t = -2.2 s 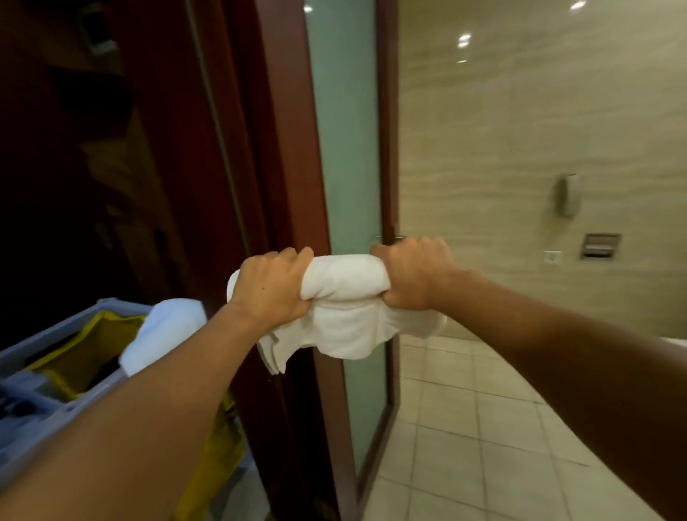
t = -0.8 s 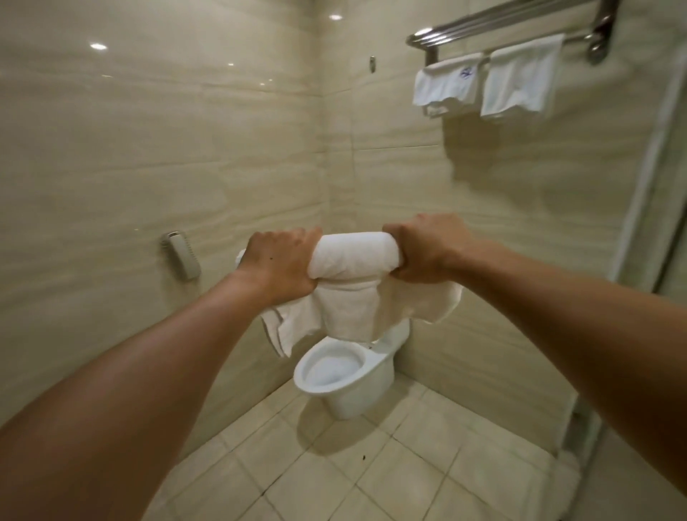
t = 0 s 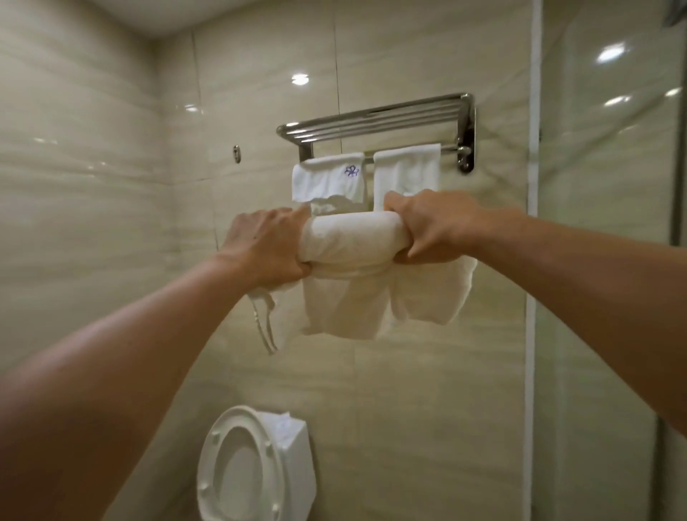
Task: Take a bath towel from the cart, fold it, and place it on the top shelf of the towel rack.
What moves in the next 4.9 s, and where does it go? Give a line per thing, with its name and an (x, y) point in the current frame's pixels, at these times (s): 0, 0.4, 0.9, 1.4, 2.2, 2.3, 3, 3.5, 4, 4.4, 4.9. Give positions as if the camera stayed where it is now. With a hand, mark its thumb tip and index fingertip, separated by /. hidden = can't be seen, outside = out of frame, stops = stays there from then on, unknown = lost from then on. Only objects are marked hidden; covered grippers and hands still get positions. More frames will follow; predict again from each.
white bath towel with blue logo: (356, 271) (339, 200) (305, 158) (303, 123) (310, 108) (300, 113) (306, 104) (314, 95) (311, 104) stops
left hand: (309, 262)/(305, 222) (301, 189)/(295, 159) (276, 145)/(268, 127) (276, 112)/(265, 97) (285, 90)/(286, 88) (283, 95)/(285, 97) (285, 101)/(283, 107) (274, 96)/(275, 98) (295, 114)/(293, 94) (297, 113)/(294, 106) (286, 117)/(287, 108)
right hand: (393, 257)/(394, 220) (363, 187)/(361, 161) (321, 143)/(318, 125) (316, 110)/(312, 96) (293, 150)/(285, 105) (302, 135)/(285, 109) (307, 95)/(328, 96) (341, 79)/(340, 79) (307, 97)/(329, 92) (317, 102)/(314, 94) (334, 110)/(337, 106)

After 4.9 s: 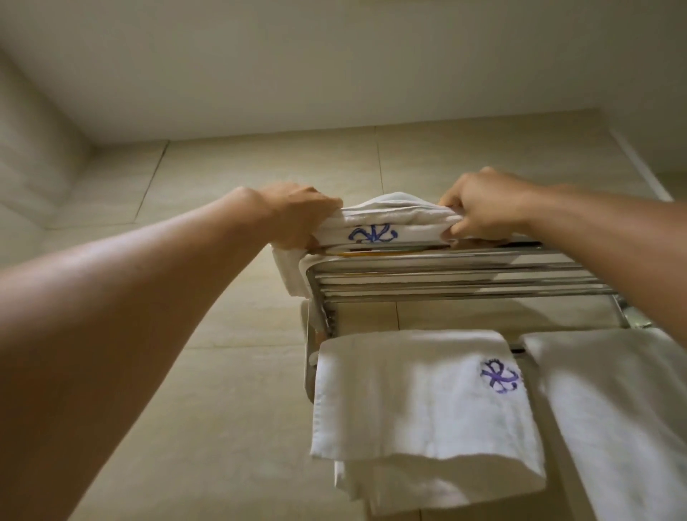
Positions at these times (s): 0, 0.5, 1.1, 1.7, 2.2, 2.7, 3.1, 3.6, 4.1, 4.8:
white bath towel with blue logo: (389, 226) (375, 236) (397, 252) (359, 240) (359, 240) (359, 240) hidden hidden hidden hidden
left hand: (324, 240)/(331, 223) (291, 271)/(305, 247) (393, 234)/(385, 261) (436, 254)/(410, 250) (491, 449)/(431, 398) unknown
right hand: (443, 238)/(451, 232) (412, 230)/(412, 245) (412, 230)/(422, 250) (536, 231)/(534, 240) outside/(659, 395) unknown

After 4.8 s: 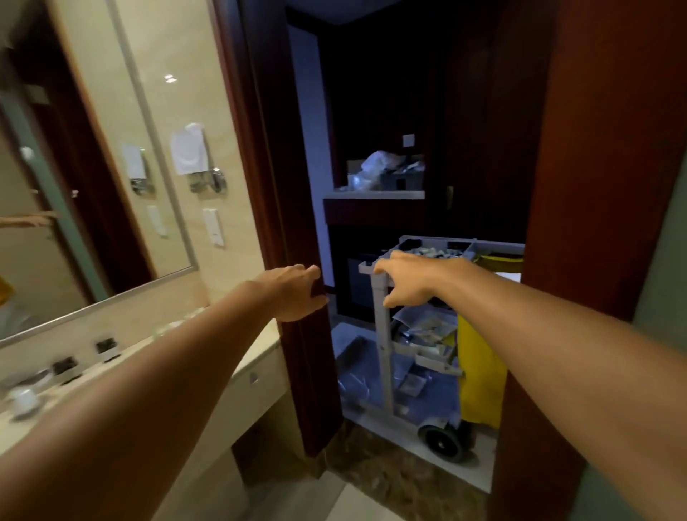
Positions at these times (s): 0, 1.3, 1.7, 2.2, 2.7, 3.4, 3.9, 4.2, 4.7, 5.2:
white bath towel with red logo: (509, 277) (509, 277) (509, 277) (509, 277) (511, 278) (498, 260) (529, 228) (525, 207) (495, 185) (454, 177)
left hand: (327, 296)/(317, 274) (442, 236)/(449, 228) (492, 248)/(505, 242) (525, 270)/(535, 271) (536, 273)/(532, 284) (526, 254)/(530, 259) (559, 214)/(558, 216) (550, 185)/(548, 183) (508, 167)/(506, 167) (456, 152)/(456, 152)
right hand: (385, 301)/(374, 266) (484, 238)/(479, 240) (518, 251)/(523, 255) (518, 273)/(532, 278) (517, 271)/(542, 281) (518, 246)/(514, 262) (534, 251)/(550, 246) (545, 246)/(558, 242) (540, 199)/(547, 193) (496, 171)/(502, 170)

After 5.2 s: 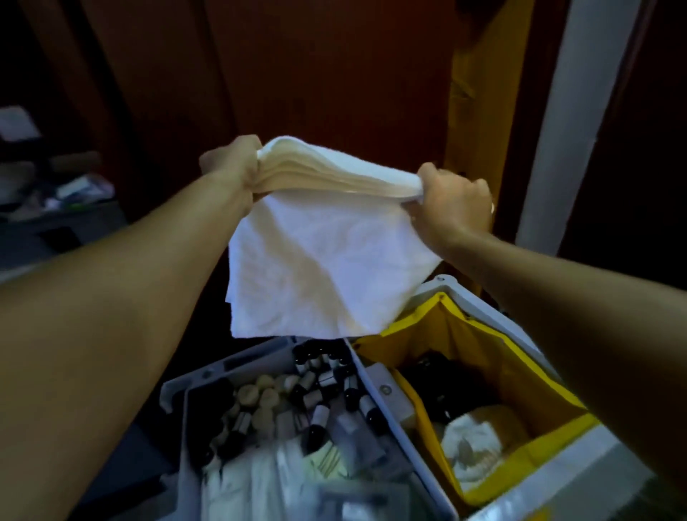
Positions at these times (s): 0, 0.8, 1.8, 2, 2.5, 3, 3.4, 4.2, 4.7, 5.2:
white bath towel with red logo: (327, 236) (217, 301) outside outside outside outside (259, 502) (263, 457) (265, 464) (268, 454)
left hand: (258, 147)/(247, 149) (78, 232)/(86, 225) outside outside outside outside (126, 507)/(133, 478) (164, 426)/(161, 413) (255, 426)/(245, 401) (259, 422)/(251, 398)
right hand: (407, 191)/(420, 186) (303, 212)/(302, 188) outside outside outside (406, 510)/(369, 459) (344, 407)/(323, 378) (281, 385)/(289, 369) (270, 402)/(278, 384) outside/(287, 455)

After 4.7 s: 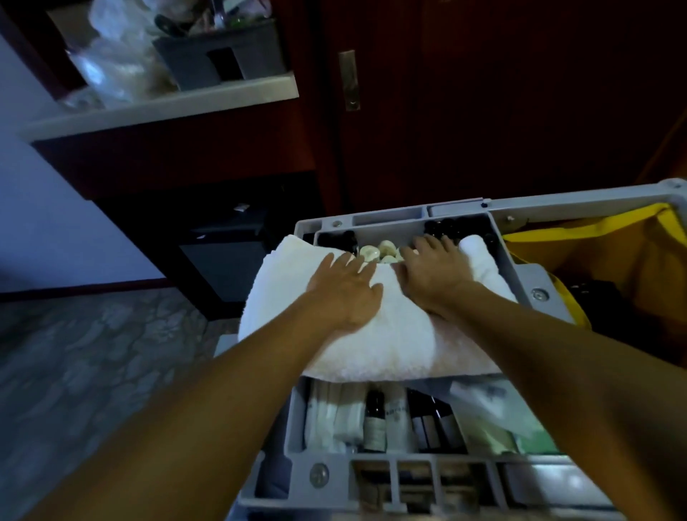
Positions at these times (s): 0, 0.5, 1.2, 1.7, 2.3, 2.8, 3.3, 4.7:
white bath towel with red logo: (378, 318) (384, 314) (381, 294) (391, 259) (523, 347) hidden hidden hidden
left hand: (381, 280)/(373, 256) (385, 278)/(378, 255) (324, 340)/(338, 289) (329, 284)/(345, 208) (387, 343)/(435, 187) unknown
right hand: (398, 263)/(407, 252) (424, 385)/(409, 316) (403, 328)/(403, 281) (477, 271)/(439, 210) outside unknown

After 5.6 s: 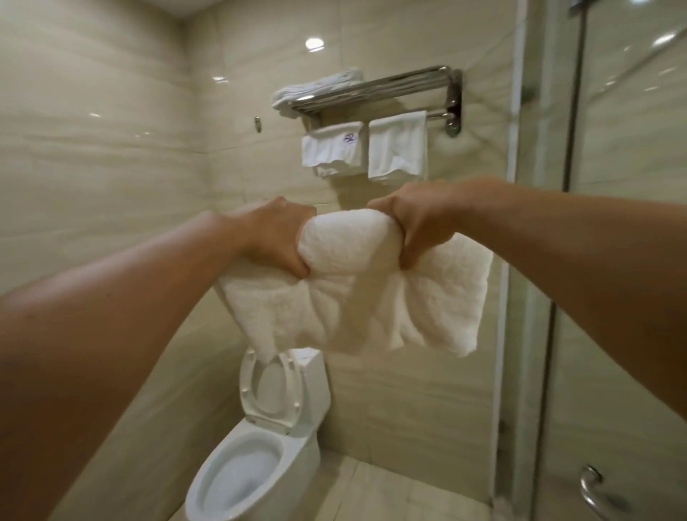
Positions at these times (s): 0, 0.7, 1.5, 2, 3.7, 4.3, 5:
white bath towel with red logo: (354, 281) (391, 187) (390, 105) (400, 80) (405, 63) (407, 54) (417, 47)
left hand: (309, 277)/(314, 235) (363, 184)/(369, 159) (365, 97)/(364, 75) (377, 68)/(372, 51) (387, 89)/(390, 59) (386, 54)/(387, 47) (380, 55)/(383, 42)
right hand: (404, 272)/(371, 234) (420, 177)/(398, 155) (415, 90)/(402, 68) (424, 63)/(410, 39) (407, 65)/(406, 42) (410, 49)/(411, 24) (446, 40)/(445, 17)

